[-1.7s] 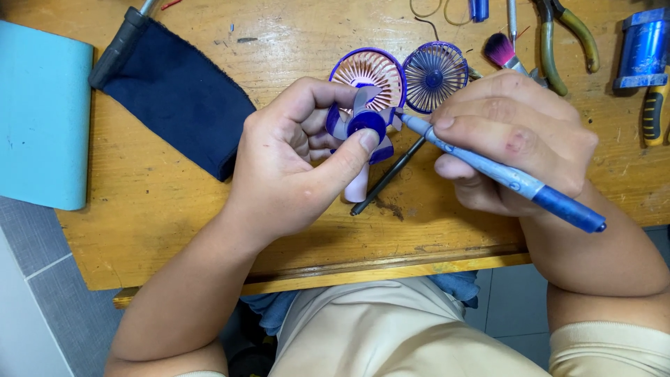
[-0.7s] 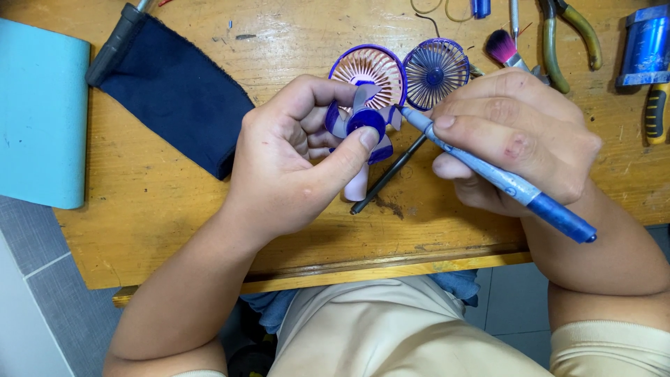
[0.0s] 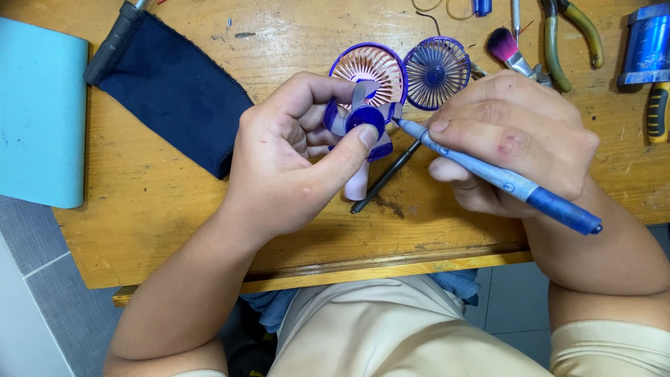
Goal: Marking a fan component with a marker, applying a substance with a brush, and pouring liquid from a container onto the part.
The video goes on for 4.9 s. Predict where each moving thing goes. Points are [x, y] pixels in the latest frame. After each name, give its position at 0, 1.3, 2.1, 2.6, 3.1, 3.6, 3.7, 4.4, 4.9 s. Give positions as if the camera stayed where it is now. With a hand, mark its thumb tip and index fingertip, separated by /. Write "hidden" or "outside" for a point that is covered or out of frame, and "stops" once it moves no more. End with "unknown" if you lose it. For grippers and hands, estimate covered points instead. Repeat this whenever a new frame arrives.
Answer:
blue marker pen: [498, 177] [511, 169] [514, 169] [517, 163] [521, 168] stops
right hand: [436, 167]/[435, 132] [446, 163]/[439, 131] [446, 162]/[441, 132] [444, 161]/[443, 128] [452, 161]/[447, 131] [450, 162]/[442, 131] [447, 163]/[443, 130] [454, 161]/[448, 133] [447, 163]/[448, 127]

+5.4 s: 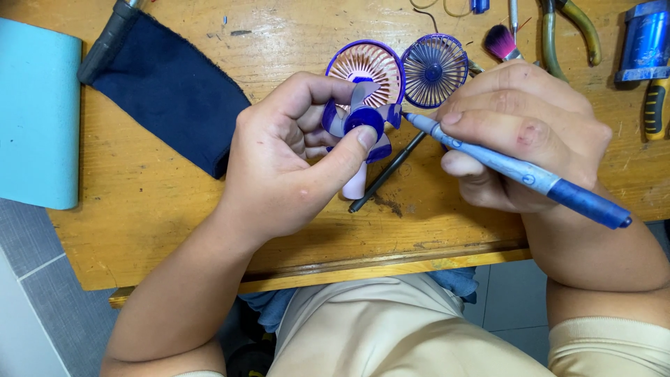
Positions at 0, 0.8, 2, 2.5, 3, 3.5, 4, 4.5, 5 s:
blue marker pen: [516, 170] [511, 171] [508, 175] [513, 173] [511, 174] [514, 174] [521, 170] [511, 179] [500, 182]

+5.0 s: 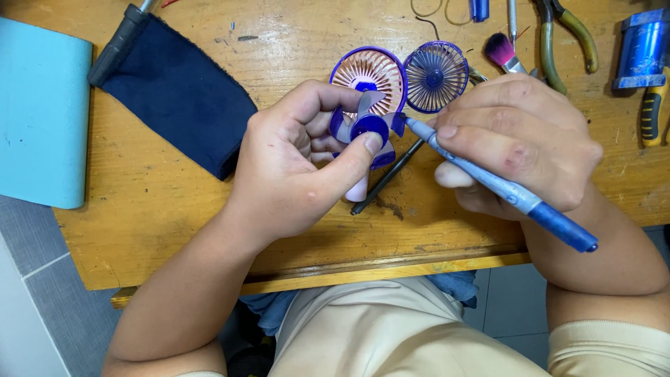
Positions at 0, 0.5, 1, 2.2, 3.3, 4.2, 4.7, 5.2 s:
blue marker pen: [499, 184] [495, 188] [487, 191] [486, 191] [449, 123] [469, 115] [476, 121] [478, 120]
small purple fan propeller: [368, 131] [367, 131] [367, 130] [366, 131] [368, 116] [385, 113] [390, 115] [391, 115]
left hand: [375, 138]/[363, 108] [377, 140]/[365, 111] [377, 139]/[363, 111] [377, 140]/[362, 111] [370, 122]/[366, 91] [310, 16]/outside unknown
right hand: [440, 173]/[445, 136] [434, 174]/[440, 141] [429, 176]/[436, 142] [430, 177]/[434, 143] [393, 159]/[412, 115] [422, 126]/[425, 113] stops

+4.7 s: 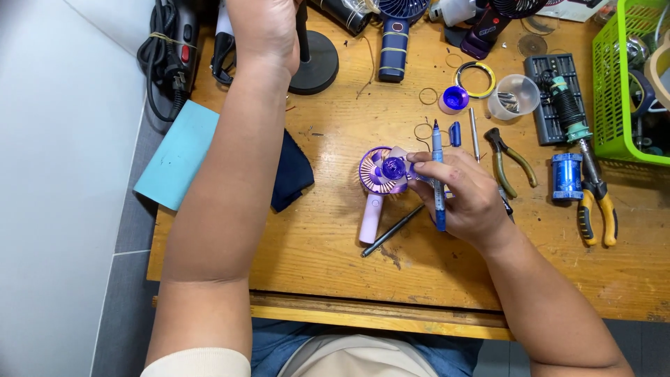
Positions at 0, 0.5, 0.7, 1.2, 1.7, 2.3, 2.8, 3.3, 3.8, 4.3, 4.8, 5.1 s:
blue marker pen: [438, 176] [438, 175] [447, 173] [420, 183] [434, 174] [467, 188] [460, 192] [448, 198] [448, 200] [459, 191] [448, 198] [441, 200]
small purple fan propeller: [393, 168] [393, 168] [399, 164] [383, 172] [378, 176] [372, 172] stops
right hand: [411, 179]/[412, 168] [410, 180]/[411, 168] [411, 179]/[417, 166] [397, 184]/[394, 179] [409, 187]/[415, 164] [438, 182]/[432, 167] [427, 184]/[426, 174] [418, 192]/[420, 179] [418, 193]/[418, 181] [433, 190]/[433, 177] [419, 192]/[421, 181] [414, 191]/[416, 183]

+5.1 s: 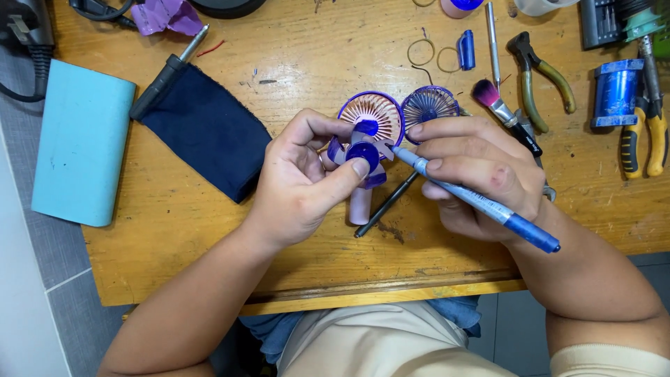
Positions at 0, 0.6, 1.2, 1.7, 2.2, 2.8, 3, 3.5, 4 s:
blue marker pen: [473, 198] [465, 198] [462, 200] [459, 201] [455, 204] [476, 199] [469, 200] [466, 202] [462, 199]
right hand: [428, 185]/[430, 170] [419, 185]/[426, 168] [415, 185]/[424, 169] [413, 188]/[418, 171] [411, 189]/[413, 171] [428, 184]/[435, 170] [424, 185]/[428, 168] [421, 186]/[422, 171] [417, 186]/[417, 167]

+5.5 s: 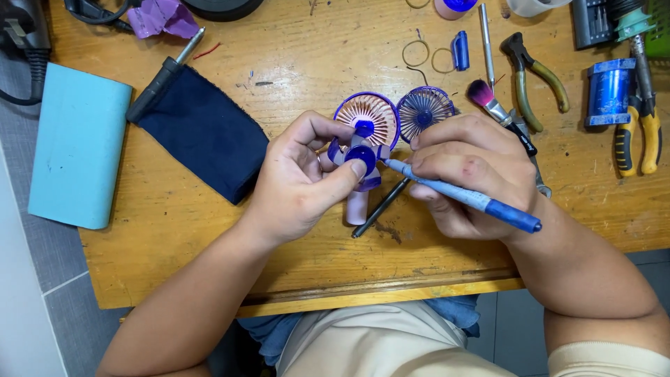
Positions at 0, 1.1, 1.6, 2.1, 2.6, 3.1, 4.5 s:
blue marker pen: [460, 195] [471, 188] [464, 190] [464, 196] [464, 190] [462, 195] [447, 206]
right hand: [413, 189]/[414, 170] [421, 182]/[425, 161] [416, 181]/[419, 160] [415, 185]/[417, 165] [418, 182]/[420, 158] [413, 180]/[419, 162] [401, 199]/[403, 175]

